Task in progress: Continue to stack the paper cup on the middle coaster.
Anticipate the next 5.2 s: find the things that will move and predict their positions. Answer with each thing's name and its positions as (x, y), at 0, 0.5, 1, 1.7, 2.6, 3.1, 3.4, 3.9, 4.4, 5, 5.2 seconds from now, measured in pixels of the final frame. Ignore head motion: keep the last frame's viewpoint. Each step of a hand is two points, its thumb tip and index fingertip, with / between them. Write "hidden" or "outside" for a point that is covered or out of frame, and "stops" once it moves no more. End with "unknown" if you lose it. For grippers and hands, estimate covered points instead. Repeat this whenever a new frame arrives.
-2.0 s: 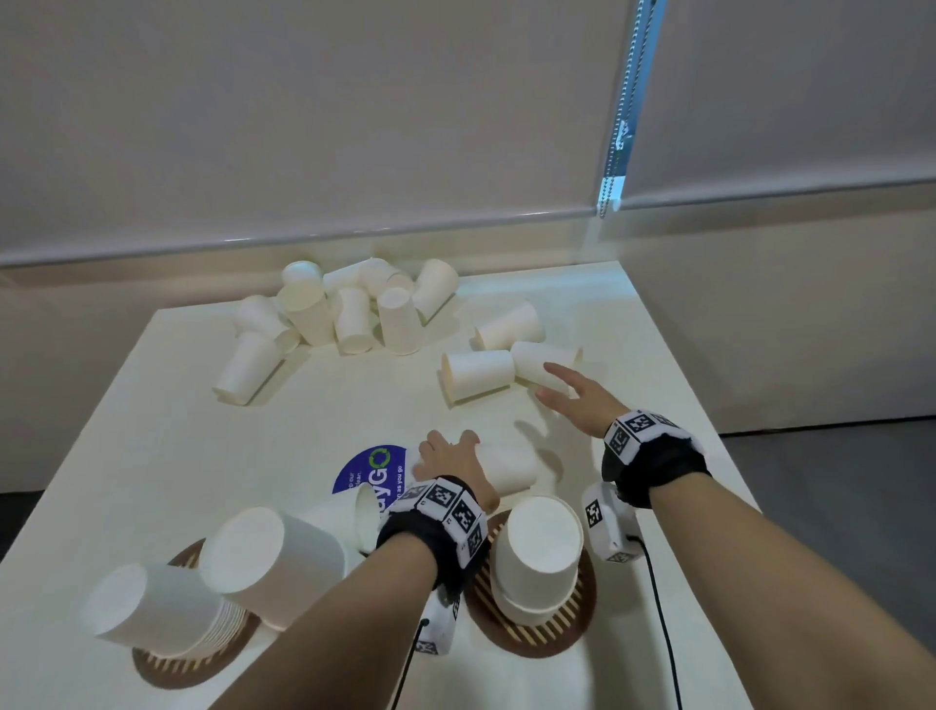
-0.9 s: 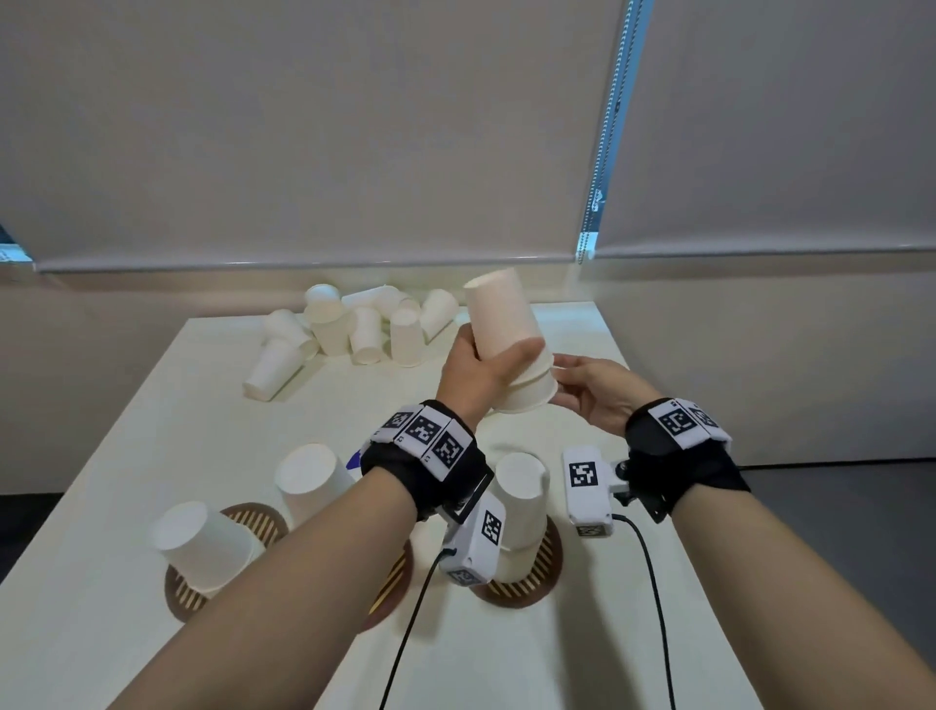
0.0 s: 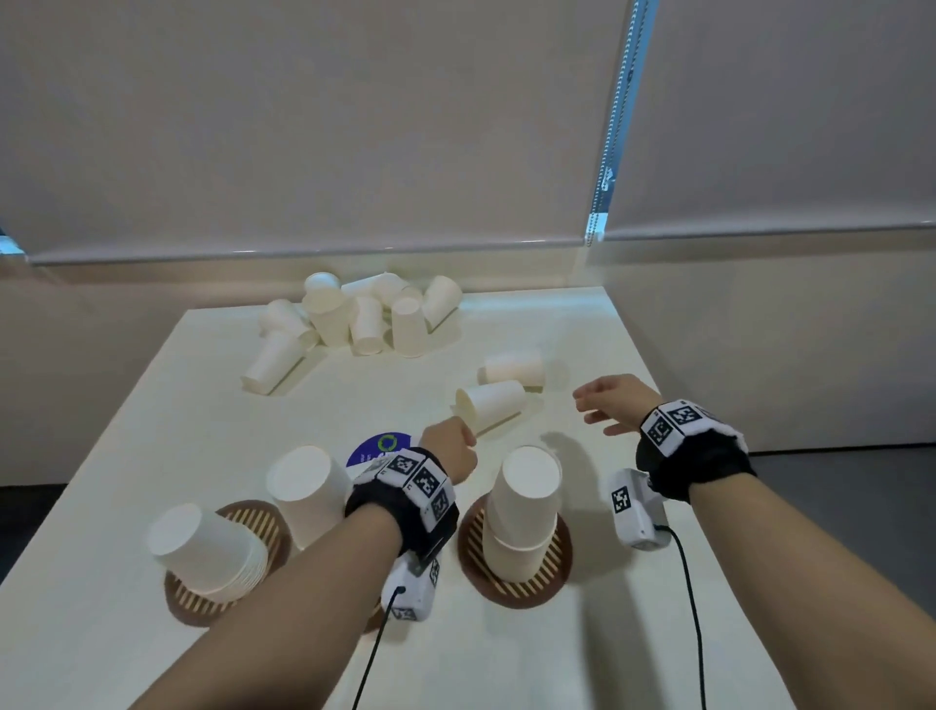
white paper cup: (491, 404) (514, 416) (514, 425) (452, 274) (240, 392) (314, 482) (320, 482) (320, 482) (308, 486) (331, 442) (341, 435)
white paper cup: (513, 370) (513, 370) (525, 393) (511, 304) (197, 535) hidden hidden hidden hidden hidden hidden
white paper cup: (362, 478) (362, 478) (362, 478) hidden hidden hidden hidden (267, 373) (167, 507) (232, 488) (239, 479)
left hand: (461, 445)/(468, 437) (502, 412)/(491, 407) (498, 419)/(500, 406) (488, 327)/(426, 267) (305, 428)/(298, 357) (345, 534)/(337, 457) (310, 543)/(346, 472) (256, 344)/(231, 321) (204, 506)/(189, 457) (239, 504)/(236, 456) (242, 490)/(240, 443)
right hand: (578, 404)/(571, 400) (519, 381)/(521, 365) (543, 390)/(532, 387) (505, 284)/(491, 285) (342, 397)/(320, 372) (370, 447)/(371, 450) (370, 486)/(376, 476) (322, 365)/(304, 339) (229, 535)/(259, 433) (295, 486)/(316, 412) (303, 477)/(326, 404)

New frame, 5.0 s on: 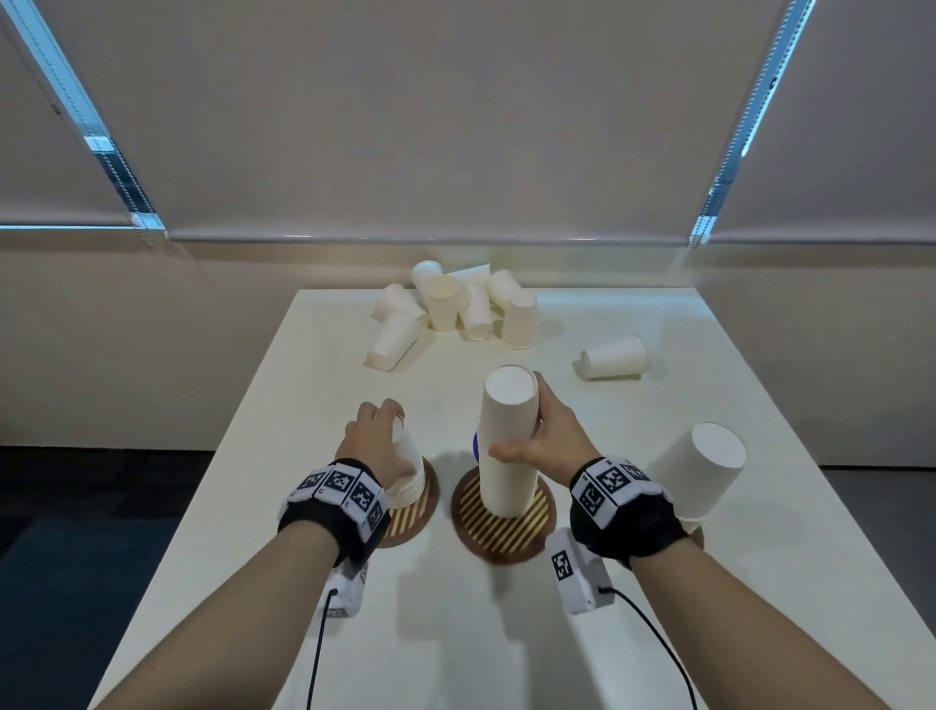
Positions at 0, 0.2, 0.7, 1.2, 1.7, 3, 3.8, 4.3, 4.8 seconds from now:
white paper cup: (509, 410) (517, 404) (542, 352) stops
white paper cup: (614, 359) (614, 359) (614, 359) (621, 418) (625, 449) (386, 398) (399, 418) stops
round slatted coaster with cup stack: (647, 536) (647, 536) (647, 536) (647, 536) (647, 536) (647, 536) (647, 488) (643, 448) (635, 449)
round slatted coaster with cup stack: (503, 512) (503, 512) (503, 512) (503, 512) (503, 512) (503, 512) (505, 500) (519, 468) (522, 460)
left hand: (405, 464)/(399, 420) (405, 451)/(400, 409) (465, 337)/(467, 324) (623, 448)/(637, 427) (610, 466)/(619, 432) (419, 396)/(382, 352) (502, 537)/(506, 525) (524, 492)/(528, 469) (456, 495)/(451, 492)
right hand: (490, 445)/(504, 381) (494, 439)/(510, 375) (582, 330)/(597, 294) (739, 400)/(725, 402) (650, 447)/(635, 441) (561, 503)/(563, 517) (593, 538)/(600, 487) (600, 491)/(595, 452) (566, 465)/(566, 463)

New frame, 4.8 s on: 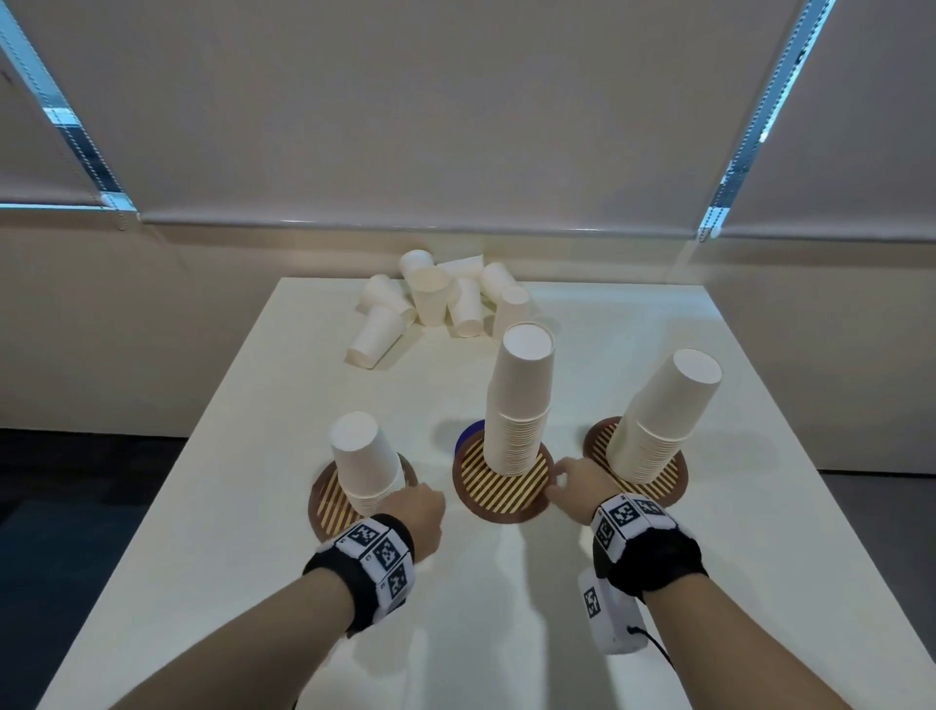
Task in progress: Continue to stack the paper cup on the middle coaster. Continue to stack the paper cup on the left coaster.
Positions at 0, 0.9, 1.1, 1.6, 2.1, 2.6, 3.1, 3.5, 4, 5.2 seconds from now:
white paper cup: (376, 337) (376, 337) (376, 337) (376, 337) (389, 327) (322, 293) (330, 364) stops
round slatted coaster with cup stack: (360, 499) (371, 459) (332, 419) stops
left hand: (431, 510)/(427, 504) (375, 469)/(368, 472) (324, 407)/(318, 416) (363, 333)/(354, 321) (389, 349)/(366, 327) (308, 273)/(317, 258) (341, 369)/(349, 339) (381, 301)/(381, 305) (438, 355)/(438, 344) (435, 348)/(431, 319)
right hand: (552, 481)/(552, 477) (484, 488)/(498, 484) (422, 434)/(422, 429) (444, 371)/(445, 358) (439, 352)/(449, 338) (428, 357)/(428, 349) (435, 352)/(450, 330) (454, 346)/(466, 312) (452, 330)/(471, 311) (447, 318)/(477, 323)

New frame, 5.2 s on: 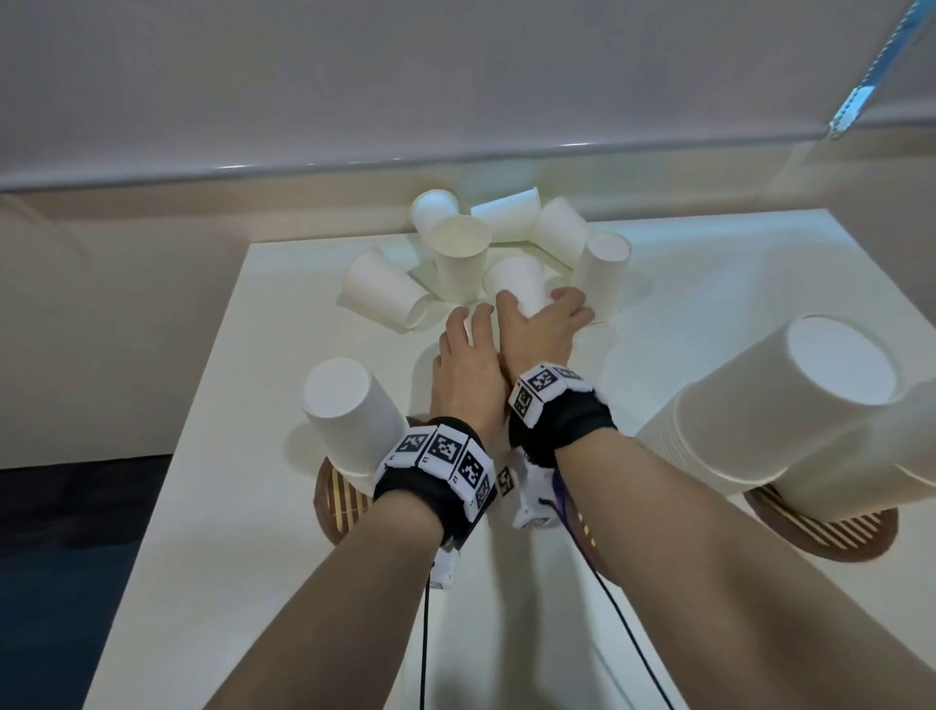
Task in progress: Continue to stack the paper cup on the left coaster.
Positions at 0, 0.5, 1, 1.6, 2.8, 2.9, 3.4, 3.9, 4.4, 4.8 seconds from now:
white paper cup: (518, 283) (488, 314) (326, 444) (315, 437) (315, 437) (315, 437) (315, 437) hidden hidden hidden
white paper cup: (385, 288) (385, 288) (385, 288) hidden (227, 274) (185, 239) (455, 327) (291, 286) (374, 334) (343, 401)
white paper cup: (459, 258) (459, 258) (459, 258) (459, 258) (445, 292) (445, 309) (586, 511) (534, 327) (454, 404) hidden
left hand: (497, 346)/(482, 301) (510, 338)/(480, 252) (372, 397)/(335, 327) (312, 387)/(266, 368) (266, 321)/(182, 267) (246, 288)/(177, 242) (494, 430)/(487, 351) (447, 360)/(356, 262) (452, 371)/(380, 307) (388, 435)/(325, 383)
right hand: (506, 296)/(547, 297) (561, 271)/(520, 310) (480, 374)/(478, 386) (461, 345)/(462, 321) (511, 297)/(486, 297) (513, 323)/(496, 322) (537, 356)/(487, 402) (581, 353)/(545, 357) (495, 309)/(451, 363) (496, 422)/(480, 422)

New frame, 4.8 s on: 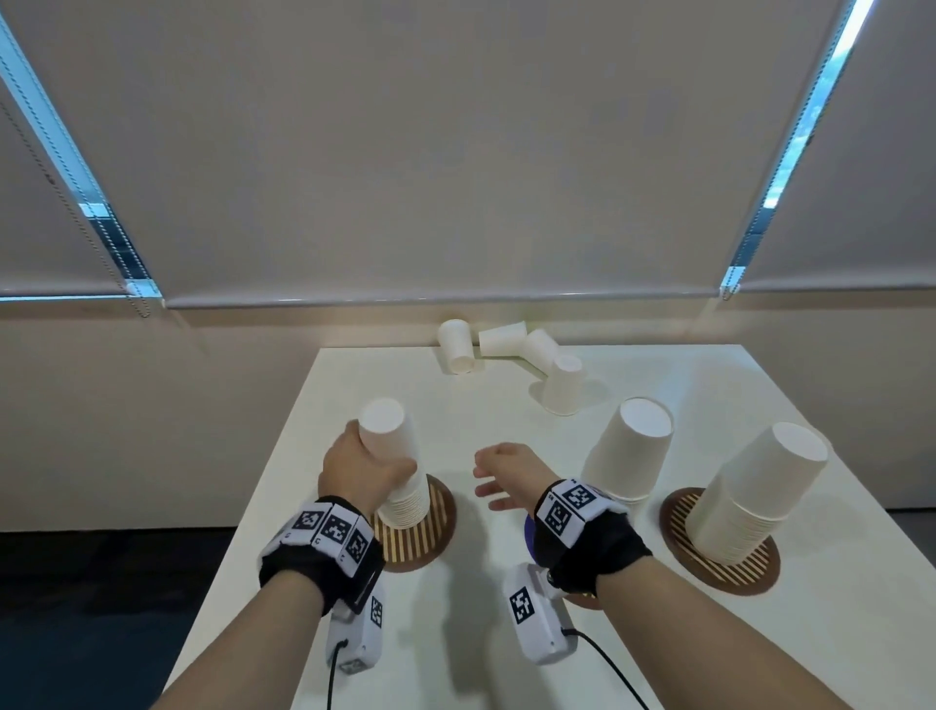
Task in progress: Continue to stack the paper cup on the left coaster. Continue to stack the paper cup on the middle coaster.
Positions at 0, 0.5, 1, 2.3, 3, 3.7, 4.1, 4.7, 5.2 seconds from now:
white paper cup: (389, 441) (388, 421) stops
white paper cup: (563, 382) (563, 382) (563, 382) (563, 382) (545, 373) (422, 297) (456, 310) (469, 325) (464, 357)
white paper cup: (540, 348) (540, 348) (540, 348) (540, 348) (540, 348) (540, 348) (540, 348) (523, 363) (501, 407)
round slatted coaster with cup stack: (585, 564) (586, 558) (587, 552) (591, 484) (609, 480) stops
left hand: (414, 463)/(378, 431) (423, 420)/(354, 392) (551, 519)/(545, 492) (531, 400)/(528, 382) (558, 376)/(546, 376) (392, 286)/(393, 293) (453, 303)/(431, 295) (467, 325)/(448, 310) (465, 359)/(441, 343)
right hand: (480, 458)/(471, 460) (490, 464)/(479, 461) (597, 569)/(632, 540) (608, 470)/(607, 461) (647, 434)/(640, 400) (480, 374)/(483, 349) (519, 381)/(533, 344) (522, 382)/(544, 360) (487, 413)/(505, 407)

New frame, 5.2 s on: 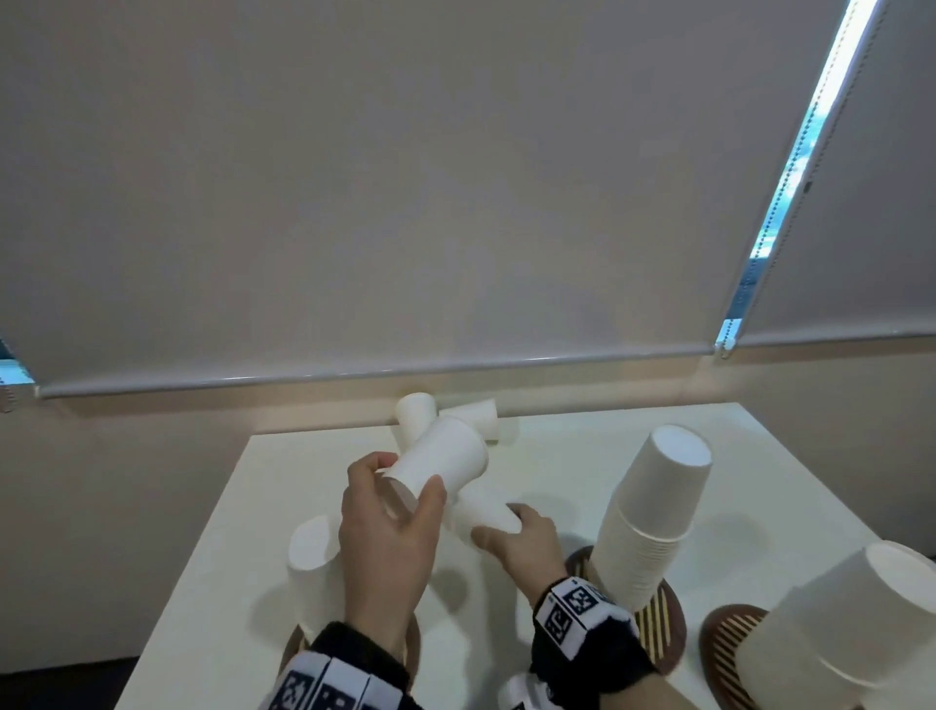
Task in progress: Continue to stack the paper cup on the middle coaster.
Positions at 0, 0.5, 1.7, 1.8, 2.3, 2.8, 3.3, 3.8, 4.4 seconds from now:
white paper cup: (433, 467) (410, 470) (459, 649) (406, 642) hidden hidden hidden hidden hidden
white paper cup: (484, 517) (523, 559) (520, 607) (481, 580) (325, 470) (325, 536) (319, 555) stops
left hand: (435, 473)/(400, 452) (381, 466)/(365, 449) (524, 628)/(496, 644) (468, 585)/(453, 574) (293, 456)/(299, 454) (290, 523)/(315, 506) (449, 444)/(453, 434) (440, 459)/(429, 429) (432, 454)/(436, 424)
right hand: (466, 533)/(488, 512) (570, 567)/(548, 563) (552, 574)/(520, 588) (495, 551)/(484, 530) (309, 463)/(345, 391) (312, 526)/(326, 465) (463, 474)/(464, 446) (486, 454)/(500, 422) (471, 458)/(473, 432)

